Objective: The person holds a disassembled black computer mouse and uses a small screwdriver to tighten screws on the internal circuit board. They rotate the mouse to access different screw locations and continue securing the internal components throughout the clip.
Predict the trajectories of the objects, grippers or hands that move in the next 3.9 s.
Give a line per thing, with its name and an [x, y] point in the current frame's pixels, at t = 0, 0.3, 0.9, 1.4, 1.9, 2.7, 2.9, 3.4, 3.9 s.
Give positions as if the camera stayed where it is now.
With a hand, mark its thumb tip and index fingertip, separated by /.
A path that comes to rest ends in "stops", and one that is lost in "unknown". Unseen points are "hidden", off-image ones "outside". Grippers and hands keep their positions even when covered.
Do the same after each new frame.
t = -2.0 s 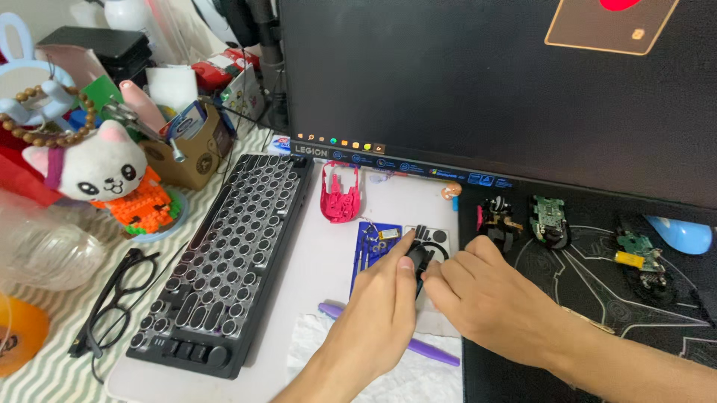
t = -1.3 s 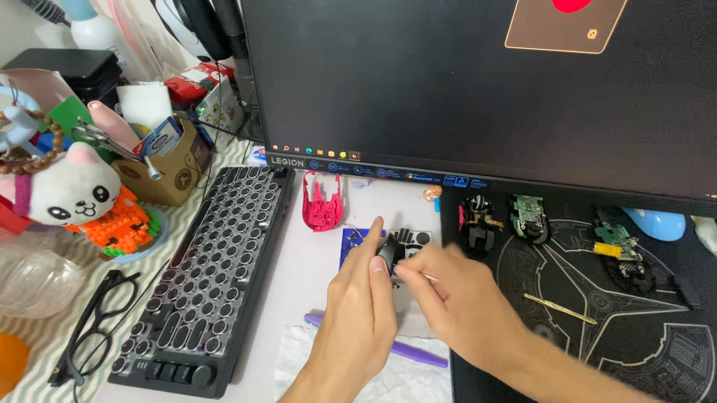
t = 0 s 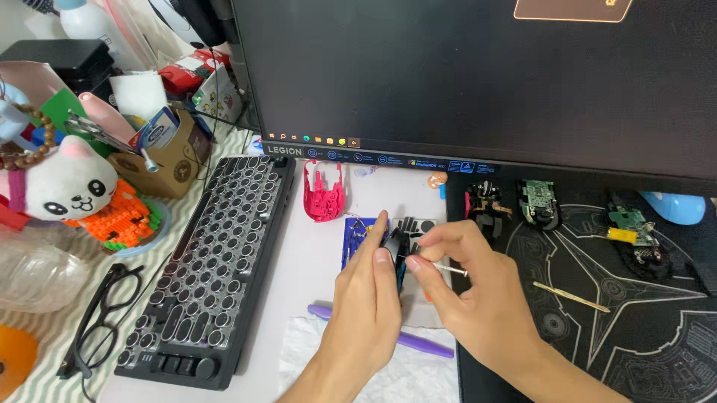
black computer mouse shell: [397, 255] [404, 282] [409, 301] [403, 290] [401, 269] [332, 235] [336, 237] stops
small silver screwdriver: [444, 268] [428, 258] [431, 254] [460, 261] [487, 268] hidden hidden hidden hidden
left hand: [380, 252]/[383, 214] [384, 252]/[395, 221] [392, 249]/[433, 251] [392, 242]/[433, 242] [412, 264]/[403, 226] [306, 203]/[343, 213] [310, 203]/[345, 215] [315, 203]/[345, 215] [316, 203]/[347, 218]
right hand: [415, 263]/[425, 243] [418, 256]/[414, 256] [432, 250]/[412, 220] [452, 250]/[434, 223] [480, 264]/[465, 241] [432, 301]/[419, 302] [416, 312]/[418, 306] [412, 326]/[418, 308] [404, 328]/[402, 306]

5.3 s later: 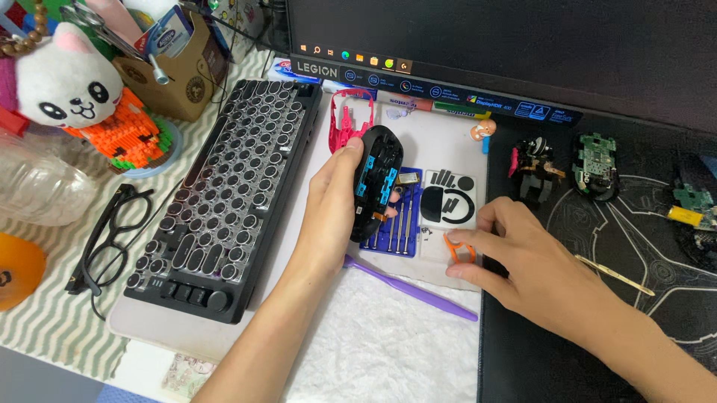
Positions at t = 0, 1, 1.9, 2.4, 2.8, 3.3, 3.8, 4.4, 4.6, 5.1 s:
black computer mouse shell: [375, 184] [376, 185] [427, 226] [434, 227] [428, 221] [427, 220] [425, 219] [422, 219] [424, 219] [428, 221]
small silver screwdriver: hidden hidden [561, 203] [512, 254] [491, 248] [486, 252] [485, 251] [483, 252] [482, 251] [475, 252]
left hand: [356, 141]/[388, 158] [357, 140]/[391, 160] [404, 171]/[461, 186] [404, 177]/[461, 186] [399, 173]/[450, 181] [398, 172]/[451, 179] [395, 172]/[447, 178] [394, 171]/[448, 181] [395, 171]/[450, 183] [399, 172]/[449, 197]
right hand: [455, 275]/[447, 244] [503, 256]/[487, 235] [535, 203]/[543, 197] [493, 258]/[502, 238] [471, 257]/[482, 248] [464, 260]/[477, 252] [464, 257]/[471, 248] [466, 255]/[469, 243] [466, 254]/[463, 245] [479, 257]/[461, 253]

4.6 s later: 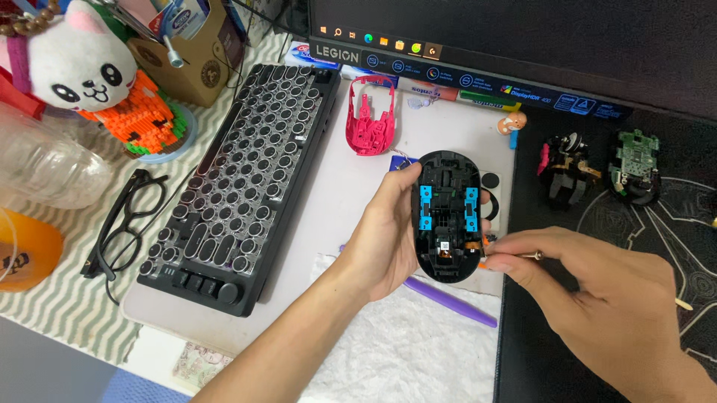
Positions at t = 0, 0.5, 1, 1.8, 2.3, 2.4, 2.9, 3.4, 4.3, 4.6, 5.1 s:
black computer mouse shell: [448, 217] [452, 220] [456, 228] [443, 216] [443, 217] [444, 216] [458, 223] [456, 219] [432, 198] [443, 207] [427, 189]
small silver screwdriver: [513, 256] [503, 255] hidden hidden [500, 252] [498, 252] hidden hidden hidden hidden hidden
left hand: [420, 165]/[479, 179] [424, 166]/[476, 194] [435, 168]/[489, 206] [412, 161]/[470, 192] [411, 161]/[470, 182] [412, 163]/[471, 184] [426, 170]/[484, 188] [429, 163]/[484, 183] [392, 155]/[441, 163] [415, 160]/[462, 176] [393, 149]/[441, 158]
right hand: [495, 258]/[491, 249] [508, 261]/[487, 256] [513, 279]/[487, 288] [495, 266]/[468, 258] [502, 266]/[488, 243] [499, 269]/[491, 246] [476, 271]/[467, 265] [468, 276]/[453, 262] [446, 245]/[427, 240] [436, 286]/[418, 281] [427, 238]/[407, 199]

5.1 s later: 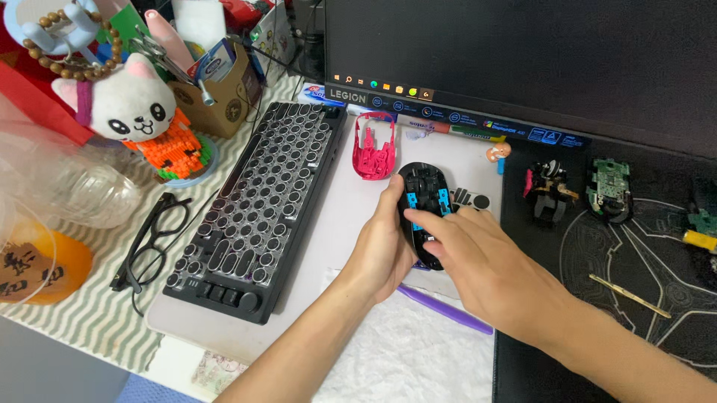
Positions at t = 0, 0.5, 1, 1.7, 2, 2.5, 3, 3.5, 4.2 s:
left hand: [397, 177]/[438, 184] [399, 179]/[448, 184] [396, 178]/[448, 184] [392, 174]/[446, 179] [392, 175]/[447, 182] [391, 176]/[441, 179] [381, 180]/[422, 170] [396, 180]/[440, 182] [398, 177]/[448, 180]
right hand: [428, 252]/[411, 218] [450, 249]/[427, 209] [445, 250]/[422, 209] [440, 247]/[422, 199] [440, 247]/[424, 199] [434, 252]/[419, 199] [430, 253]/[423, 191] [452, 267]/[400, 221] [439, 259]/[467, 235]

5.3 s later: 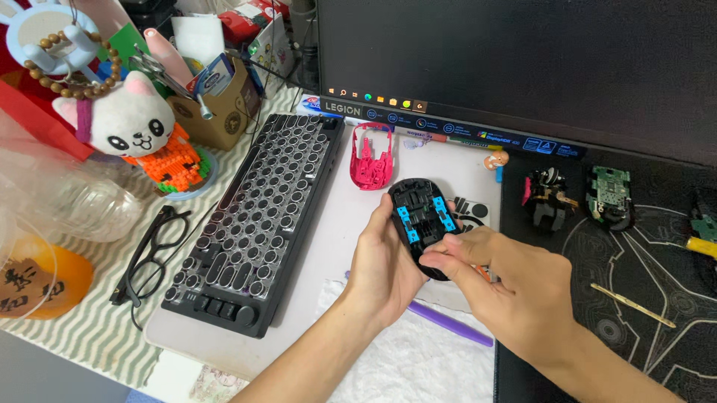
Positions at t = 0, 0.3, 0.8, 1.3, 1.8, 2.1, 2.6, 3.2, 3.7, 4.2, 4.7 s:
black computer mouse shell: [426, 226] [440, 235] [446, 240] [467, 269] [445, 237] [443, 238] [439, 237] [440, 236] [437, 237] [432, 230] [428, 220]
small silver screwdriver: [459, 262] hidden hidden hidden [482, 272] [485, 274] hidden hidden [461, 239] [474, 236] [516, 225]
left hand: [386, 194]/[439, 196] [404, 201]/[459, 211] [414, 205]/[465, 214] [453, 227]/[473, 237] [414, 201]/[465, 212] [412, 201]/[462, 212] [405, 200]/[450, 207] [410, 200]/[457, 209] [406, 199]/[451, 205] [396, 193]/[446, 195] [394, 189]/[439, 182]
right hand: [433, 263]/[448, 248] [444, 275]/[440, 275] [453, 274]/[441, 266] [460, 312]/[446, 303] [438, 274]/[458, 249] [452, 273]/[447, 267] [443, 262]/[447, 237] [452, 267]/[446, 241] [468, 247]/[459, 219] [473, 248]/[479, 196] [516, 216]/[518, 185]

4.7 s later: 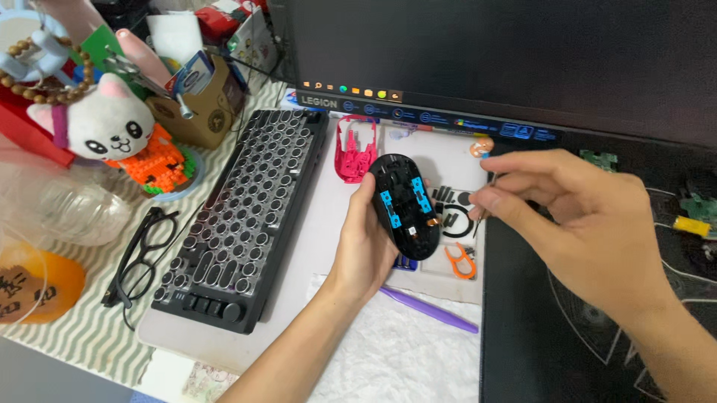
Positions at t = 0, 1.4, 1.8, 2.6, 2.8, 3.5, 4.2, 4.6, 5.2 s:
small silver screwdriver: [483, 207] [478, 244] [465, 239] [466, 232] [463, 247] [442, 244] [448, 246] [442, 242] [460, 231]
left hand: [369, 178]/[416, 169] [368, 180]/[413, 163] [376, 186]/[413, 164] [373, 179]/[419, 165] [374, 179]/[414, 166] [376, 183]/[392, 158] [380, 182]/[392, 153] [368, 177]/[398, 153] [364, 176]/[382, 168]
right hand: [483, 198]/[484, 167] [492, 253]/[513, 257] [468, 246]/[479, 242] [476, 239]/[464, 226] [451, 242]/[442, 244] [432, 227]/[428, 236] [436, 234]/[441, 244] [433, 252]/[431, 254] [467, 236]/[474, 233]

